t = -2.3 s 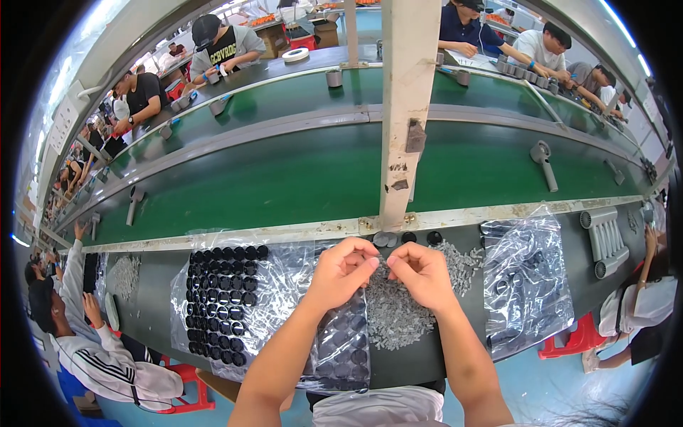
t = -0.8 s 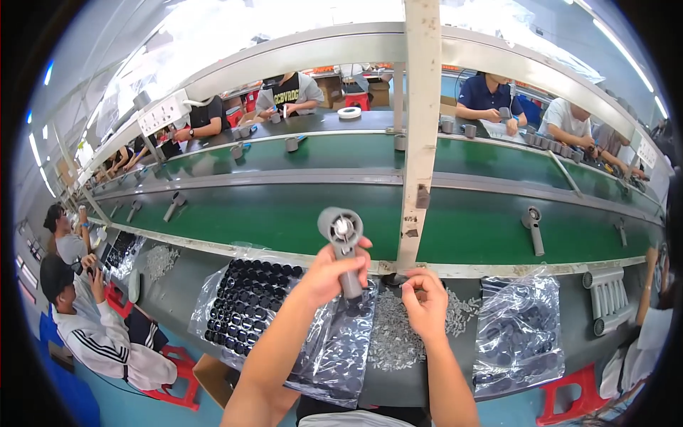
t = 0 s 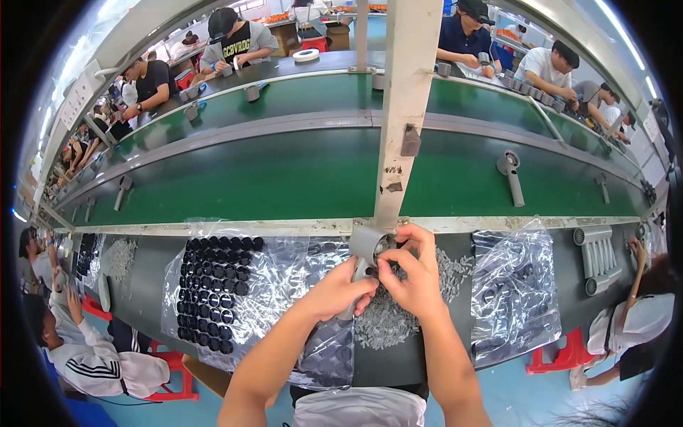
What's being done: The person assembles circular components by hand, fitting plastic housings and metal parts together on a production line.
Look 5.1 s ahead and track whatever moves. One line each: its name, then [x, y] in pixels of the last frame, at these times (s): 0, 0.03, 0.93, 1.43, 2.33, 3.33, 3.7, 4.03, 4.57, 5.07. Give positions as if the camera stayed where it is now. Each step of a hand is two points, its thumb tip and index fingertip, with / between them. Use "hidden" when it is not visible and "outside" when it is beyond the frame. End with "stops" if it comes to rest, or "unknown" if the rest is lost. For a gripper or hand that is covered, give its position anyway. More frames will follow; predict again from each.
grey handheld fan housing: [364, 259] [364, 260] [366, 251] [350, 279] [357, 258] [362, 257] [362, 255] [357, 255] [345, 257] [359, 266]
round black cap: [257, 243] [257, 243] [257, 243] [255, 198] [394, 239] [384, 236] [382, 236] [376, 236] [359, 242] [371, 266]
left hand: [376, 282]/[376, 272] [376, 282]/[376, 272] [361, 254]/[375, 261] [366, 249]/[371, 265] [352, 242]/[368, 239] [369, 255]/[369, 224] [368, 254]/[369, 224] [363, 250]/[367, 226] [357, 252]/[355, 232] [367, 272]/[362, 247]
right hand: [383, 262]/[384, 256] [383, 261]/[384, 255] [275, 254]/[270, 248] [259, 205]/[262, 209] [403, 248]/[405, 226] [388, 250]/[393, 233] [383, 251]/[384, 234] [382, 257]/[377, 236] [376, 268]/[363, 243] [373, 265]/[380, 228]

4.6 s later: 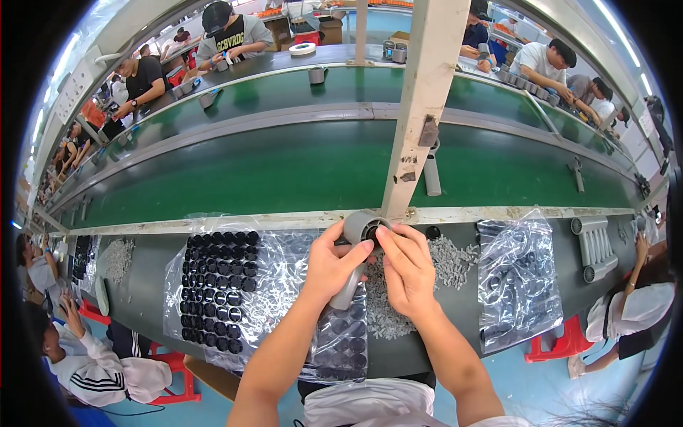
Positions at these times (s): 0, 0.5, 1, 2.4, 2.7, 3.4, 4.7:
grey handheld fan housing: [357, 248] [378, 254] [380, 253] [435, 346] [465, 359] [417, 335] [262, 166]
round black cap: [372, 232] [384, 256] [384, 264] [422, 322] hidden hidden hidden
left hand: [370, 242]/[365, 223] [380, 262]/[373, 237] [378, 267]/[371, 235] [405, 303]/[413, 281] [435, 356]/[442, 316] [395, 342]/[396, 300] [249, 157]/[236, 169]
right hand: [389, 258]/[377, 233] [386, 255]/[390, 219] [386, 259]/[381, 229] unknown

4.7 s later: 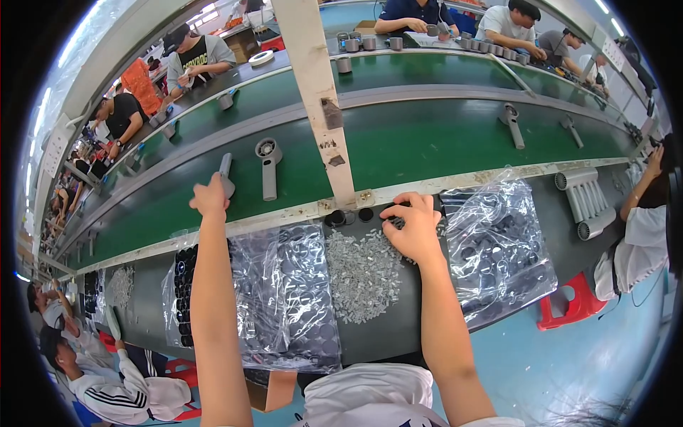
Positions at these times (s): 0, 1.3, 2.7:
grey handheld fan housing: [224, 179] [155, 203] [155, 203]
grey handheld fan housing: [269, 165] [333, 222] [336, 220]
small grey plastic button: hidden [363, 213] [340, 221]
left hand: [212, 173]/[205, 187] [341, 244]/[345, 224] [348, 247]/[342, 233]
right hand: [385, 227]/[383, 219] [366, 214]/[366, 205] [348, 224]/[345, 217]

